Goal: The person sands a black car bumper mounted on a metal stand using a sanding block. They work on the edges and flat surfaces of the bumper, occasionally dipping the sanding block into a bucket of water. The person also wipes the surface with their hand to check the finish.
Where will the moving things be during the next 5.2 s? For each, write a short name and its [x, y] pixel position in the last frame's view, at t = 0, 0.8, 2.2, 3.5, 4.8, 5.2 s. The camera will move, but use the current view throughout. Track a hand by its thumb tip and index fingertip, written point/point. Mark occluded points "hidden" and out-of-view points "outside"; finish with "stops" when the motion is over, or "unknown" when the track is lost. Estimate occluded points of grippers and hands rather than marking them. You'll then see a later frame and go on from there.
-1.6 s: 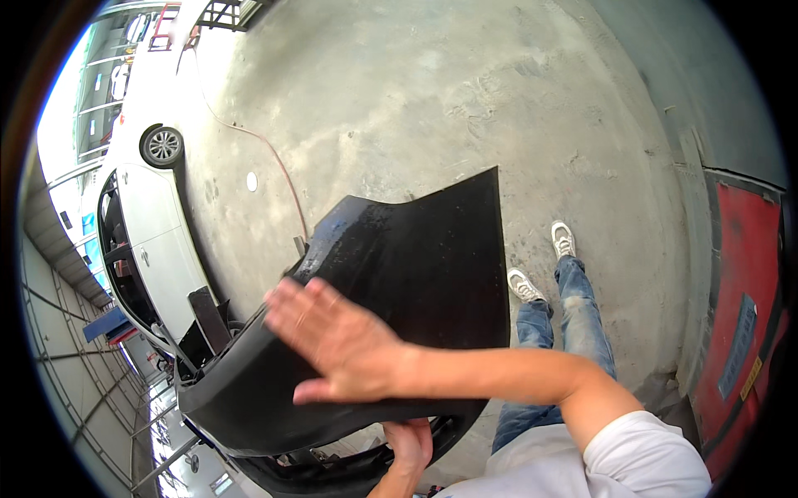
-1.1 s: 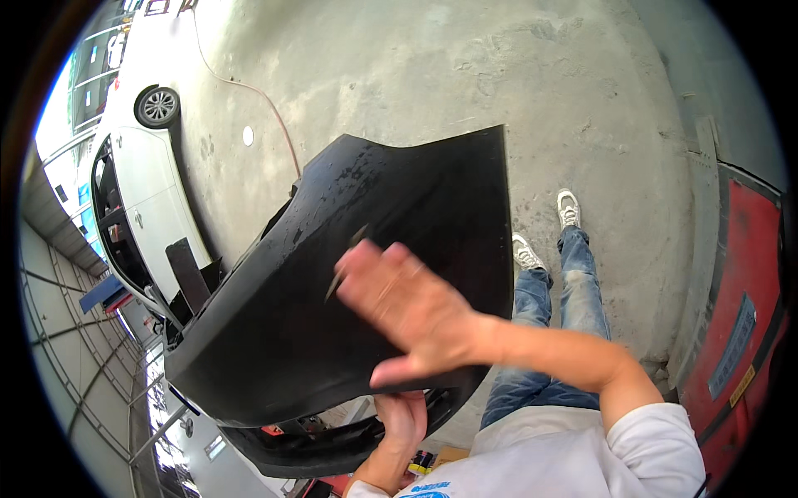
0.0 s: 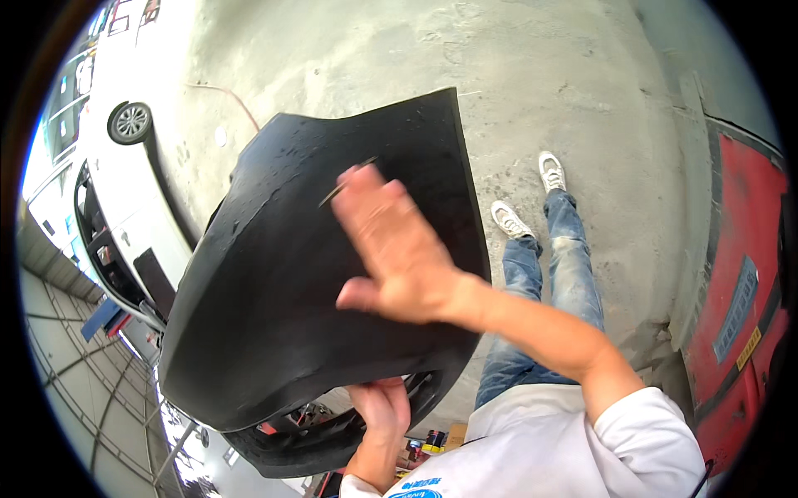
black sanding block: [350, 182] [404, 242] [227, 392] [211, 402] [435, 334] [257, 346]
left hand: [335, 369]/[355, 333] [324, 377]/[342, 341] [379, 295]/[429, 281] [292, 436]/[266, 459] [273, 435]/[252, 456] [276, 429]/[254, 451]
right hand: [341, 294]/[345, 197] [416, 317]/[403, 254] [305, 421]/[248, 407] [279, 427]/[225, 412] [437, 378]/[431, 337] [305, 404]/[252, 342]

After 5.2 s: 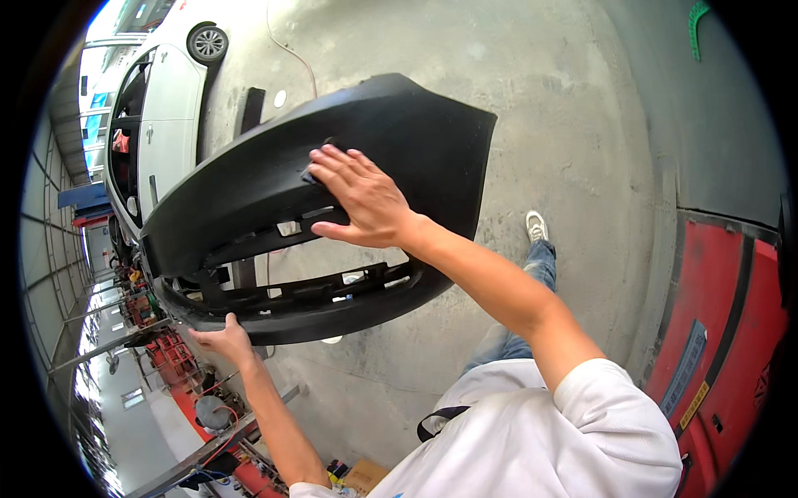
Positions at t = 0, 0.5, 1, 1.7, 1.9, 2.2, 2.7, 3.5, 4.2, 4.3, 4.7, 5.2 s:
black sanding block: [323, 163] [338, 167] [228, 237] [235, 241] [342, 186] [181, 238] [270, 176] [227, 181] [364, 110] [309, 153] [287, 154] [206, 183]
left hand: [225, 316]/[188, 331] [247, 331]/[203, 343] [250, 331]/[210, 345] [239, 318]/[207, 335] [239, 315]/[206, 331] [242, 316]/[207, 332] [244, 327]/[210, 338] [247, 342]/[215, 355] [188, 244]/[177, 270] [190, 246]/[179, 271] [189, 254]/[178, 267] [189, 246]/[178, 260]
right hand: [316, 231]/[317, 163] [381, 222]/[335, 178] [275, 277]/[233, 251] [272, 237]/[248, 245] [401, 198]/[349, 211] [220, 263]/[188, 244] [315, 220]/[277, 192] [250, 223]/[222, 185] [365, 161]/[349, 115] [321, 201]/[295, 152] [309, 170]/[281, 150] [211, 203]/[204, 186]

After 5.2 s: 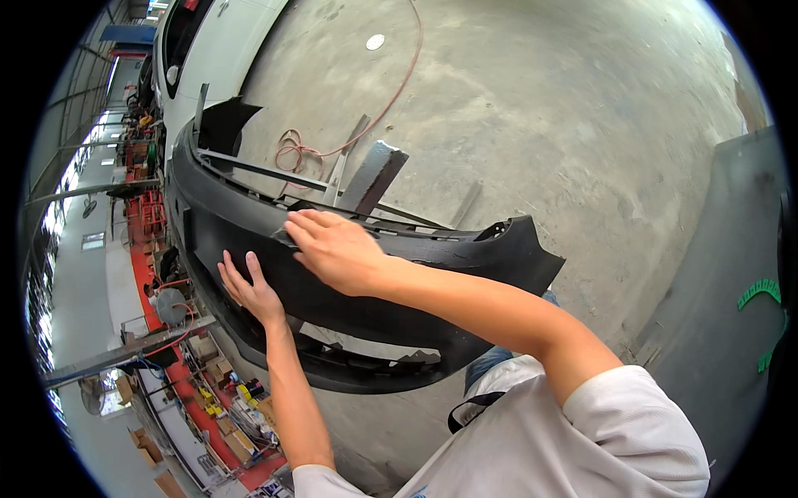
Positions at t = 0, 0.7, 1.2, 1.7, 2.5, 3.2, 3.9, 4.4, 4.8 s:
black sanding block: [297, 224] [369, 256] [497, 231] [511, 228] [510, 238] [530, 268] [532, 272] [557, 269] [529, 265]
left hand: [248, 256]/[225, 252] [235, 264]/[218, 258] [227, 264]/[213, 257] [220, 274]/[211, 266] [215, 287]/[202, 279] unknown
right hand: [300, 258]/[293, 225] [380, 290]/[370, 248] [501, 251]/[497, 224] [523, 232]/[509, 224] [525, 247]/[508, 236] [537, 281]/[532, 259] [535, 285]/[536, 263] [558, 279]/[559, 264] [527, 282]/[531, 260]

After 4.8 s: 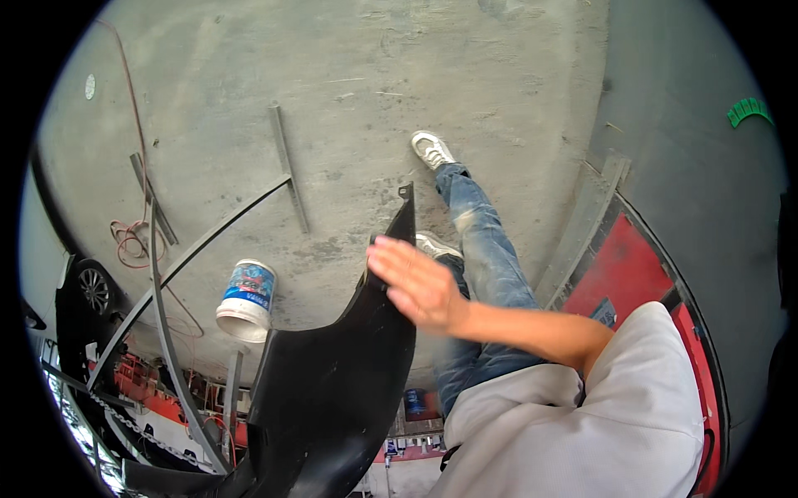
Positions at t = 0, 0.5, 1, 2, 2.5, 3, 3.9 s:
black sanding block: [377, 263] [349, 292] [288, 421] [328, 340] [300, 317] [314, 390] [319, 479]
right hand: [393, 290]/[374, 258] [364, 327]/[344, 294] [320, 437]/[281, 446] [331, 350]/[292, 314] [296, 335]/[305, 314] [317, 392]/[297, 381] [355, 474]/[281, 472]

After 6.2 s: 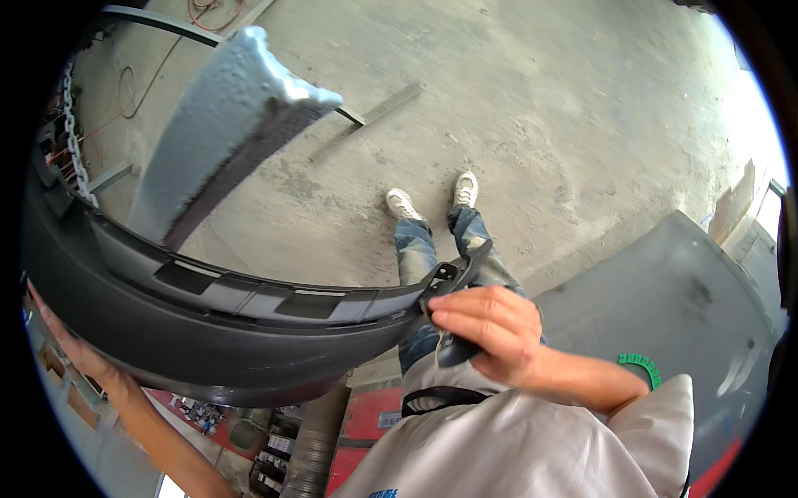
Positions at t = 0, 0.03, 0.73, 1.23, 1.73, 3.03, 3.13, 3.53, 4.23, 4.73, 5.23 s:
black sanding block: [451, 341] [442, 348] [242, 352] [193, 309] [96, 274] hidden hidden [181, 319] hidden [212, 322] [40, 217]
left hand: [50, 314]/[39, 278] [47, 310]/[38, 272] [52, 301]/[39, 270] [62, 288]/[42, 262] [68, 271]/[46, 250] [72, 268]/[47, 252] [71, 257]/[46, 240] [62, 269]/[48, 252] [226, 358]/[163, 336] [151, 357]/[126, 356] [59, 249]/[37, 245]
right hand: [459, 335]/[437, 310] [445, 341]/[422, 317] [299, 345]/[245, 325] [230, 305]/[162, 289] [111, 313]/[80, 234] unknown

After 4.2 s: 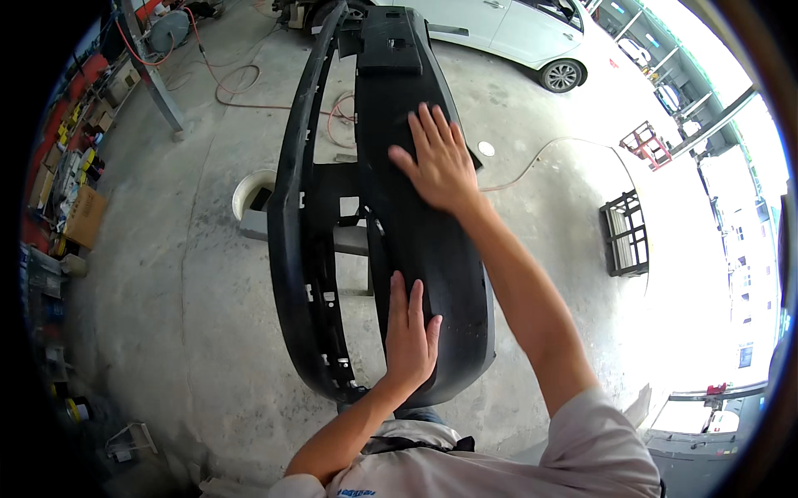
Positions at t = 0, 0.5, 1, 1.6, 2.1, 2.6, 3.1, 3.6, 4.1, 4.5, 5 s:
black sanding block: [419, 121] [449, 298] [434, 162] [381, 106] [392, 176] [410, 87] [357, 97] [357, 92] [449, 161] [433, 85] [372, 95]
left hand: [436, 318]/[414, 281] [338, 280]/[333, 254] [323, 136]/[310, 93] [330, 126]/[324, 89] [320, 129]/[324, 91] [315, 125]/[320, 88] [312, 125]/[318, 91] [311, 124]/[319, 89] [308, 123]/[315, 89] [312, 121]/[322, 87] [318, 123]/[327, 87]
right hand: [390, 157]/[414, 116] [448, 330]/[441, 303] [427, 186]/[429, 159] [366, 145]/[378, 107] [360, 228]/[380, 168] [410, 107]/[405, 87] [359, 114]/[352, 93] [364, 108]/[359, 90] [412, 191]/[455, 155] [385, 120]/[424, 87] [342, 149]/[372, 102]

